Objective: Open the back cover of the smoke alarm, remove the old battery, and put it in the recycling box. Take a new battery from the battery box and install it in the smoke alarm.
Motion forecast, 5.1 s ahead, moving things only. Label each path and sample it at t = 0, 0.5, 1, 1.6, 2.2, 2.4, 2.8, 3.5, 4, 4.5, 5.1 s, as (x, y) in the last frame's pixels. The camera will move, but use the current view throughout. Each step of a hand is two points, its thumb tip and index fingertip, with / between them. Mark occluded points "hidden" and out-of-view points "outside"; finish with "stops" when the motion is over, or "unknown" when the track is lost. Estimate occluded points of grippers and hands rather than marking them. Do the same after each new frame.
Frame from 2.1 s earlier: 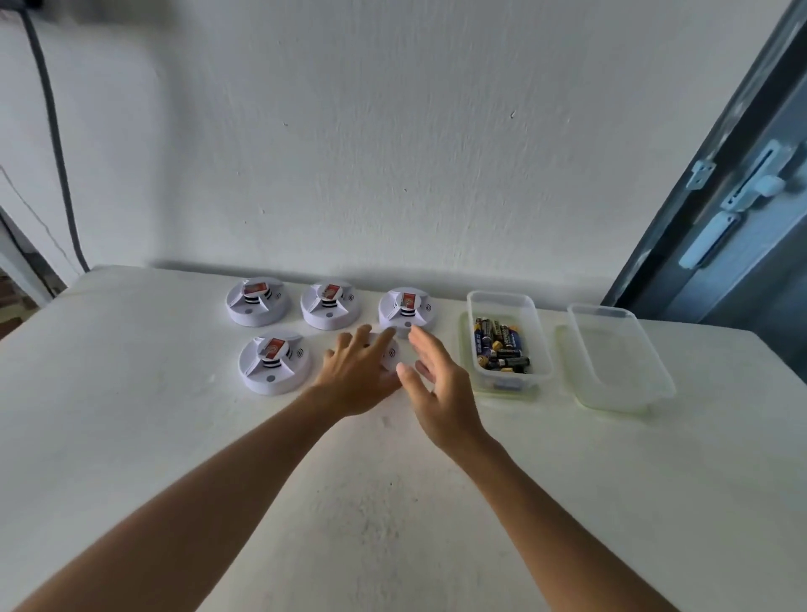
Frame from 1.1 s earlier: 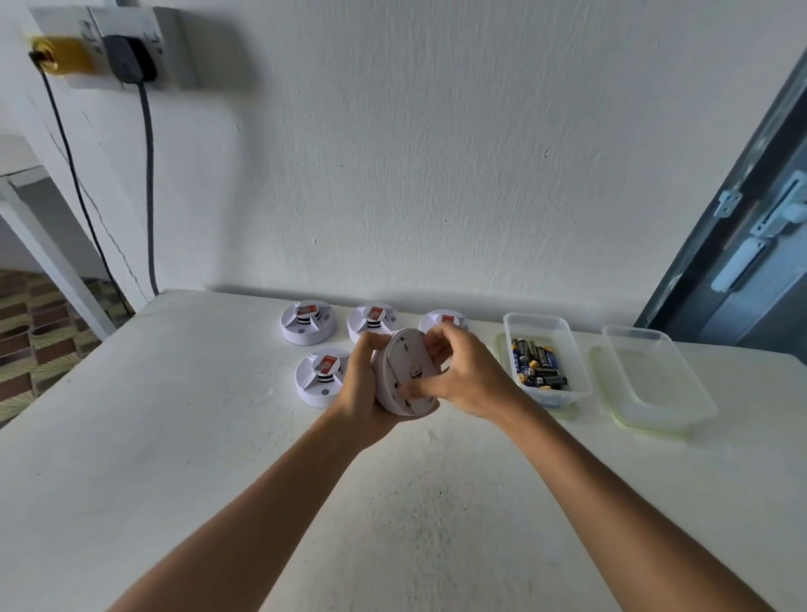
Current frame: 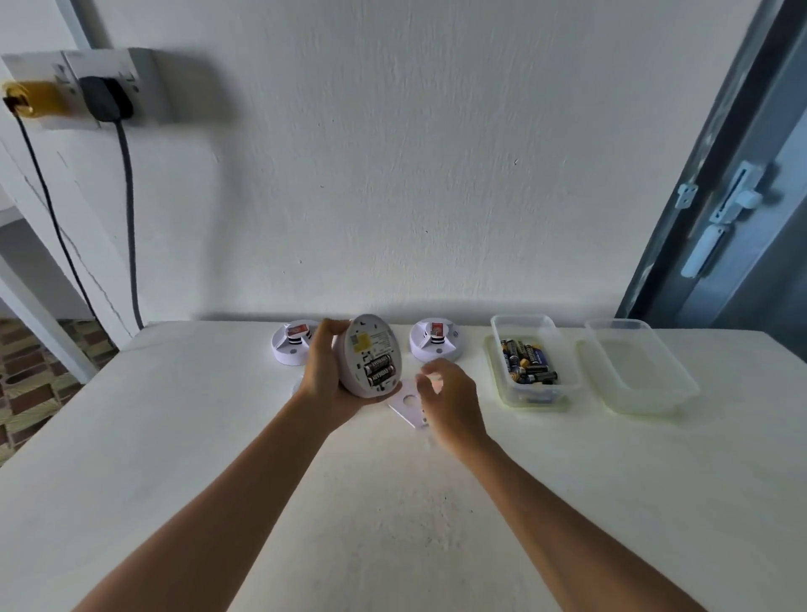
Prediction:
white round smoke alarm: (368, 357) (553, 312) (617, 307) (617, 306) (599, 318) (593, 316) (604, 312) (577, 309) (574, 318) (506, 325) (484, 327)
white plastic back cover: (409, 405) (389, 404) stops
black AA battery: (377, 365) (565, 320) (628, 316) (633, 308) (602, 356) stops
black AA battery: (381, 375) (565, 330) (625, 327) hidden hidden hidden hidden (631, 314) (610, 359) stops
left hand: (353, 328)/(382, 328) (539, 289)/(564, 293) (601, 286)/(628, 287) (628, 283)/(613, 283) (601, 296)/(592, 293) (585, 295)/(601, 297) (597, 292)/(615, 297) (564, 283)/(582, 285) (559, 291)/(580, 293) (496, 300)/(508, 298) (469, 303)/(490, 300)
right hand: (422, 373)/(424, 368) (575, 325)/(568, 319) (617, 319)/(619, 317) (637, 299)/(647, 297) (612, 327)/(621, 331) (603, 329)/(599, 314) (614, 327)/(603, 311) (635, 293)/(634, 306) (617, 348)/(615, 352) (565, 343)/(545, 350) (531, 359)/(523, 356)

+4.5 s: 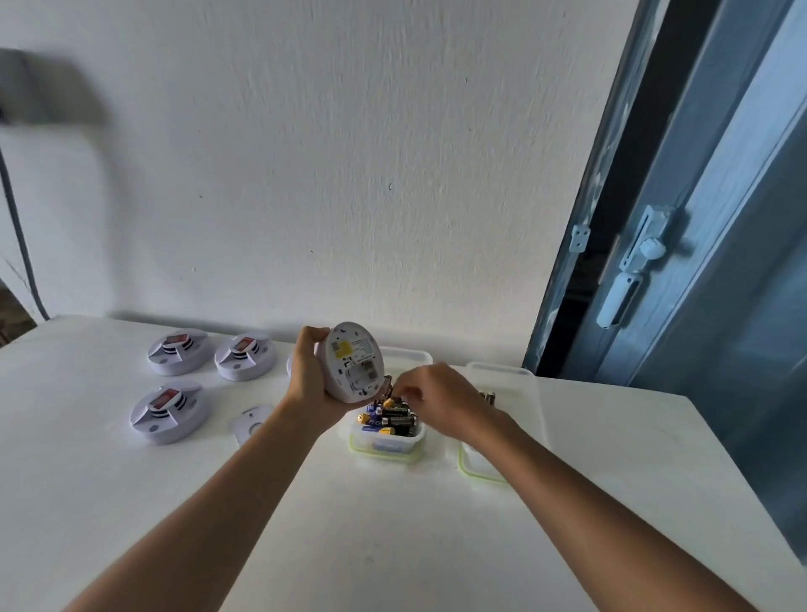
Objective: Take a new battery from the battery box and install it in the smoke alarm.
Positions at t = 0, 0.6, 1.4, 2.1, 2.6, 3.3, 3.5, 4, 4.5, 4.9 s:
white round smoke alarm: (351, 362) (331, 360) (331, 349) (333, 365) (326, 356) (336, 344) (339, 344) (333, 351) (328, 360) (208, 408)
black Eveready AA battery: hidden (379, 397) (344, 366) (344, 383) (338, 372) (348, 359) (350, 361) (335, 374) (331, 384) (221, 429)
black Eveready AA battery: hidden hidden hidden hidden (365, 359) (343, 350) (347, 352) (330, 362) (329, 372) (218, 417)
left hand: (335, 334)/(363, 333) (315, 334)/(344, 332) (310, 324)/(349, 324) (314, 340)/(344, 337) (305, 330)/(340, 330) (315, 319)/(352, 323) (316, 317)/(359, 322) (313, 320)/(355, 332) (309, 327)/(352, 339) (186, 375)/(239, 376)
right hand: (411, 389)/(393, 393) (385, 401)/(381, 396) (368, 367)/(359, 349) (412, 409)/(400, 421) (364, 360)/(366, 348) (320, 360)/(361, 328) (317, 357)/(362, 321) (333, 350)/(343, 319) (336, 358)/(344, 324) (280, 371)/(272, 375)

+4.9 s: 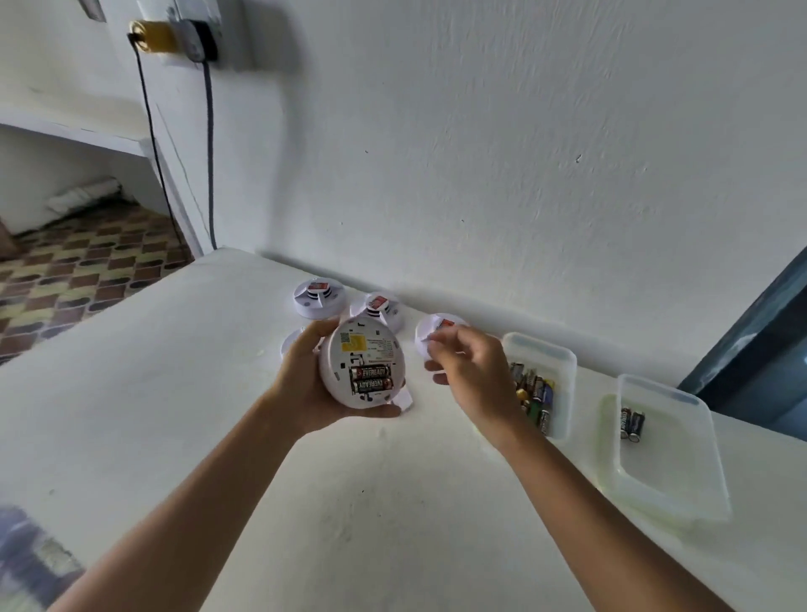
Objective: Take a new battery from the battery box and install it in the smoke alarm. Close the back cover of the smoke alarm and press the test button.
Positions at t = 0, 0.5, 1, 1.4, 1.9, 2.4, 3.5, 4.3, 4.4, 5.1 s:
white round smoke alarm: (363, 362) (290, 402) (283, 400) (286, 400) (285, 403) (287, 407) (349, 408) stops
white plastic back cover: (402, 399) (358, 378) (310, 394) (297, 399) (303, 404) (299, 407) hidden hidden hidden hidden
black Eveready AA battery: (372, 385) (298, 421) (287, 420) hidden hidden hidden hidden hidden hidden hidden
black Eveready AA battery: (371, 372) (297, 410) (286, 410) hidden hidden hidden hidden hidden hidden hidden
left hand: (350, 326)/(392, 337) (277, 376)/(327, 392) (270, 377)/(321, 384) (273, 379)/(322, 386) (279, 376)/(324, 386) (284, 376)/(328, 389) (318, 396)/(334, 384) stops
right hand: (431, 341)/(424, 343) (367, 394)/(374, 399) (293, 396)/(329, 356) (279, 397)/(303, 387) (287, 394)/(325, 383) (291, 395)/(318, 385) (342, 440)/(374, 390) (339, 440)/(372, 389) (339, 440)/(372, 390) (396, 400)/(370, 384)

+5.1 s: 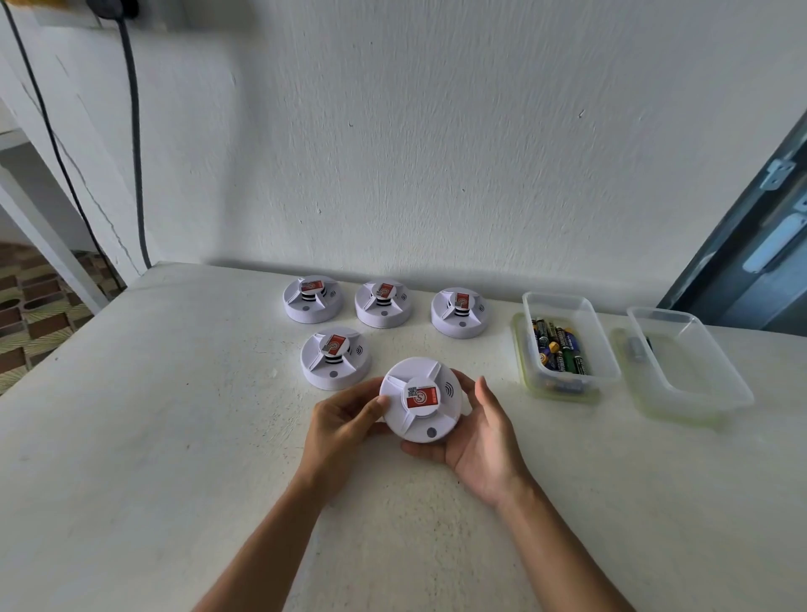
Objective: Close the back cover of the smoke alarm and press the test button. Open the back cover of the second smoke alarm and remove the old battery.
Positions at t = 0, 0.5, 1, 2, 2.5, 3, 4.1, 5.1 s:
white round smoke alarm: (420, 399) (420, 399) (420, 400) (421, 401) (420, 401) (421, 401) (421, 401) (419, 361)
left hand: (386, 398)/(395, 379) (386, 398)/(395, 380) (386, 400)/(395, 382) (386, 400)/(395, 382) (386, 401)/(395, 382) (385, 400)/(394, 383) (386, 402)/(395, 385) (360, 341)/(361, 320)
right hand: (471, 380)/(430, 372) (465, 373)/(426, 370) (455, 384)/(427, 372) (452, 389)/(429, 373) (453, 387)/(428, 373) (454, 388)/(428, 374) (456, 389)/(432, 374) (399, 381)/(418, 351)

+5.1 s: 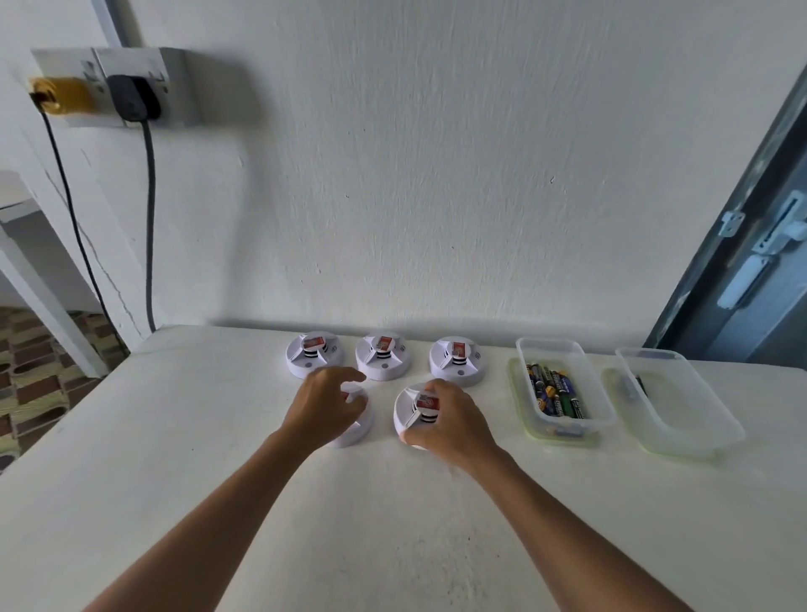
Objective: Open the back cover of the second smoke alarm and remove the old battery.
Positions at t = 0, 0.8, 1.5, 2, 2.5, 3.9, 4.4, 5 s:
white round smoke alarm: (344, 414) (337, 393) (290, 421) (277, 413) (245, 405) (699, 344) (691, 338) (659, 344)
white plastic back cover: hidden hidden (299, 415) (307, 392) (328, 419) (332, 426) stops
blue and yellow AA battery: hidden hidden hidden (287, 419) (260, 406) (667, 361) (640, 359) (628, 388)
blue and yellow AA battery: hidden hidden hidden (281, 437) (254, 424) (771, 363) (751, 358) (727, 353)
left hand: (363, 396)/(363, 375) (352, 373)/(351, 361) (265, 394)/(316, 385) (248, 388)/(291, 377) (210, 382)/(253, 372) (701, 320)/(693, 314) (711, 325)/(690, 311) (668, 317)/(655, 316)
right hand: (403, 434)/(420, 402) (371, 400)/(378, 365) (287, 439)/(301, 394) (313, 387)/(303, 380) (338, 417)/(334, 396) (697, 352)/(708, 357) (682, 349)/(686, 343) (651, 360)/(658, 362)

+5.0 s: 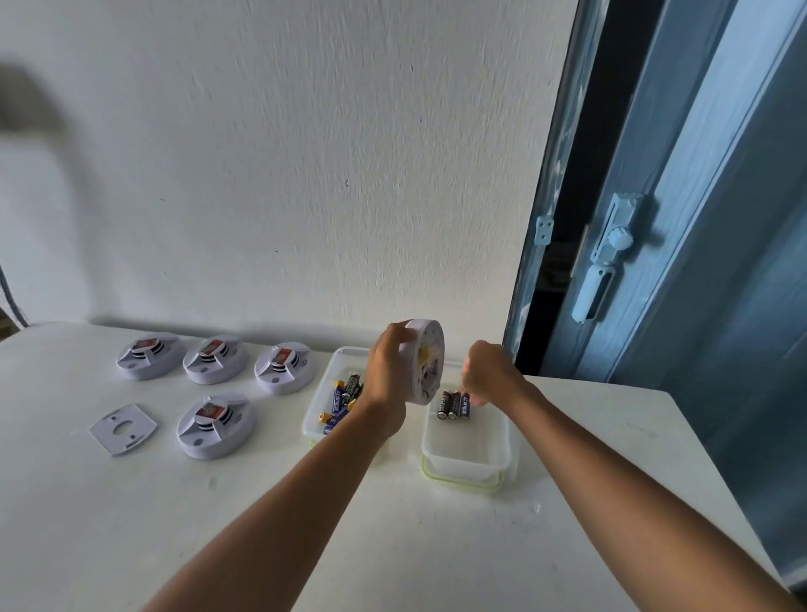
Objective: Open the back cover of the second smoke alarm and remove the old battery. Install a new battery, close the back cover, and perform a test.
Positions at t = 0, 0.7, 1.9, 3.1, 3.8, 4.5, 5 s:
white round smoke alarm: (422, 361) (421, 346) (389, 360) (283, 359) (274, 350) (265, 345) (257, 358)
blue and yellow AA battery: (465, 404) (484, 412) stops
blue and yellow AA battery: (430, 376) (433, 354) (463, 368) (466, 411) stops
blue and yellow AA battery: hidden hidden hidden (329, 413) (297, 357) (280, 363) (272, 375)
left hand: (414, 333)/(433, 330) (399, 321)/(437, 320) (370, 328)/(402, 332) (261, 330)/(296, 330) (248, 325)/(289, 318) (235, 318)/(276, 314) (231, 331)/(268, 326)
right hand: (470, 376)/(470, 379) (429, 361)/(430, 341) (462, 363)/(470, 378) (329, 425)/(327, 421) (310, 339)/(308, 335) (344, 351)/(326, 340) (353, 403)/(345, 403)

